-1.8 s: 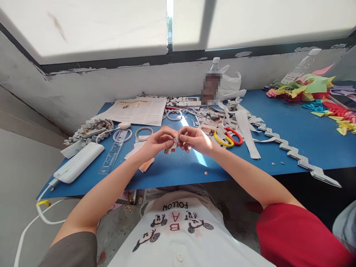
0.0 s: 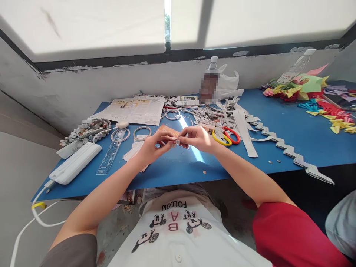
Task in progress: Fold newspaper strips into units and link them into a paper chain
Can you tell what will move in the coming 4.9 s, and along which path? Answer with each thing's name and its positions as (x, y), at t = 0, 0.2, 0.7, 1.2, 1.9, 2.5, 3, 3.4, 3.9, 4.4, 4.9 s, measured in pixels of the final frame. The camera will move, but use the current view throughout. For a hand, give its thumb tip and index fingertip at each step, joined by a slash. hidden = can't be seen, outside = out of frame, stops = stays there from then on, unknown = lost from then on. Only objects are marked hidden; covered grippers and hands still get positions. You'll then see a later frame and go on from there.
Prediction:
short zigzag newspaper chain: (176, 142) (175, 142) (173, 139) (169, 135) (173, 144) (170, 143) (170, 144) (170, 136) (166, 140) (163, 141) (159, 158)
left hand: (174, 145)/(172, 138) (175, 143)/(173, 139) (176, 144)/(171, 134) (168, 133)/(169, 134) (178, 148)/(174, 152) (171, 133)/(177, 141) (173, 139)/(176, 142) (171, 139)/(171, 129) (169, 134)/(169, 135) (167, 133)/(167, 140) (165, 139)/(166, 140)
right hand: (177, 141)/(178, 142) (175, 138)/(178, 142) (176, 135)/(179, 141) (174, 145)/(174, 142) (173, 142)/(176, 142) (174, 137)/(178, 139) (173, 140)/(176, 141) (174, 138)/(173, 134) (172, 145)/(175, 145) (178, 141)/(174, 135) (173, 142)/(176, 138)

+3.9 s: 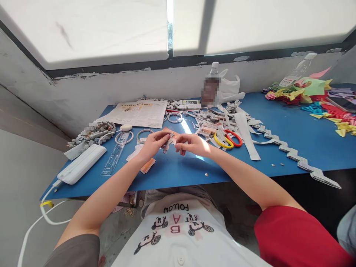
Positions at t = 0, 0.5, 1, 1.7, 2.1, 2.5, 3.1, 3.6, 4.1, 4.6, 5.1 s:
short zigzag newspaper chain: (169, 142) (165, 143) (163, 158) stops
orange-printed newspaper strip: (147, 165) (147, 165) (147, 165) (147, 165) (143, 164) (151, 145) (175, 144) (176, 145) stops
left hand: (171, 136)/(172, 137) (170, 135)/(170, 142) (168, 141)/(169, 142) (159, 145)/(156, 146) (144, 166)/(149, 162) (149, 138)/(145, 138) (171, 141)/(172, 142) (167, 146)/(170, 149) (170, 144)/(169, 145) (164, 146)/(171, 149) (169, 146)/(169, 146)
right hand: (174, 146)/(177, 147) (181, 143)/(176, 137) (175, 144)/(179, 140) (178, 141)/(175, 139) (173, 138)/(172, 132) (162, 143)/(160, 138) (181, 143)/(179, 143) (184, 147)/(181, 150) (181, 145)/(181, 144) (185, 148)/(184, 151) (182, 147)/(182, 147)

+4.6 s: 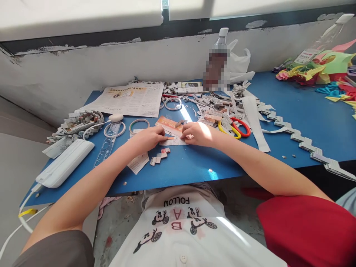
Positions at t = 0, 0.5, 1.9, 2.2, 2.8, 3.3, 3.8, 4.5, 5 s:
orange-printed newspaper strip: (174, 141) (172, 142) (172, 143) (171, 144) (170, 145) (173, 146) (174, 136) (179, 145) (174, 152)
left hand: (160, 139)/(168, 141) (166, 139)/(167, 138) (167, 146)/(166, 147) (167, 143)/(170, 142) (159, 152)/(170, 148) (157, 150)/(163, 150) (169, 140)/(169, 144) (179, 144)/(174, 153) (179, 150)/(174, 158)
right hand: (185, 140)/(183, 143) (181, 139)/(181, 140) (181, 143)/(180, 143) (182, 144)/(180, 144) (181, 148)/(174, 148) (189, 146)/(192, 151) (180, 139)/(177, 137) (182, 145)/(176, 143) (179, 153)/(178, 152)

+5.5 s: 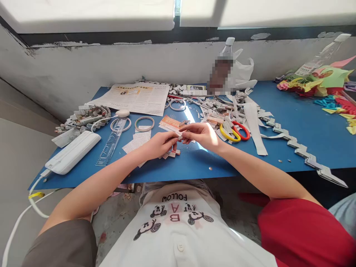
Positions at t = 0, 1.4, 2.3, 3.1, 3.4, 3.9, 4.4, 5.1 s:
orange-printed newspaper strip: (180, 136) (180, 142) (181, 138) (179, 142) (179, 141) (178, 142) (180, 146) (181, 141)
right hand: (181, 136)/(179, 134) (182, 147)/(179, 143) (186, 134)/(184, 134) (182, 148)/(179, 146) (180, 145)/(177, 144) (179, 144)/(179, 143) (180, 148)/(182, 146) (180, 145)/(184, 144)

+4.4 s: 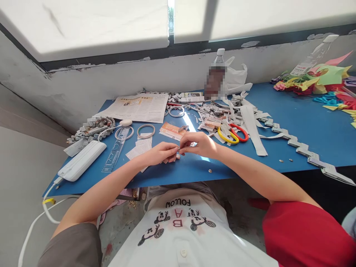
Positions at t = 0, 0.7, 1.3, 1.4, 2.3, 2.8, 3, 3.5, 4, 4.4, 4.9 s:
orange-printed newspaper strip: (179, 150) (180, 146) (180, 145) (176, 136) (172, 131) (180, 146) (181, 149) (180, 146) (180, 144) stops
left hand: (182, 149)/(179, 159) (179, 149)/(179, 155) (179, 145)/(180, 150) (176, 140)/(179, 139) (177, 137)/(175, 144) (180, 144)/(177, 155) (181, 145)/(177, 158) (180, 146)/(177, 153) (176, 148)/(179, 148) stops
right hand: (179, 152)/(181, 150) (179, 149)/(183, 148) (181, 144)/(185, 147) (183, 139)/(185, 141) (182, 135)/(180, 139) (189, 148)/(182, 147) (189, 150)/(185, 150) (180, 150)/(182, 145) (182, 149)/(180, 144) stops

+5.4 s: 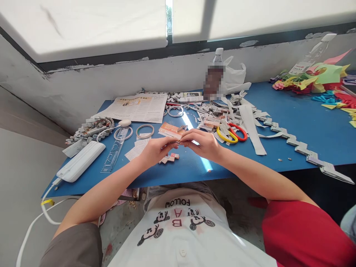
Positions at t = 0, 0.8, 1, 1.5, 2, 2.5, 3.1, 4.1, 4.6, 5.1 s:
left hand: (176, 146)/(179, 144) (175, 147)/(178, 147) (175, 147)/(177, 146) (177, 145)/(179, 144) (176, 144)/(180, 143) (182, 145)/(187, 146) (182, 145)/(185, 144) (181, 144)/(179, 150) (175, 140)/(172, 150) (176, 159)/(176, 158)
right hand: (184, 144)/(180, 145) (180, 147)/(182, 145) (180, 148)/(182, 145) (181, 145)/(188, 148) (180, 146)/(186, 149) (175, 151)/(186, 144) (177, 150)/(182, 150) (178, 148)/(183, 146) (176, 145)/(177, 141) (180, 139)/(181, 137)

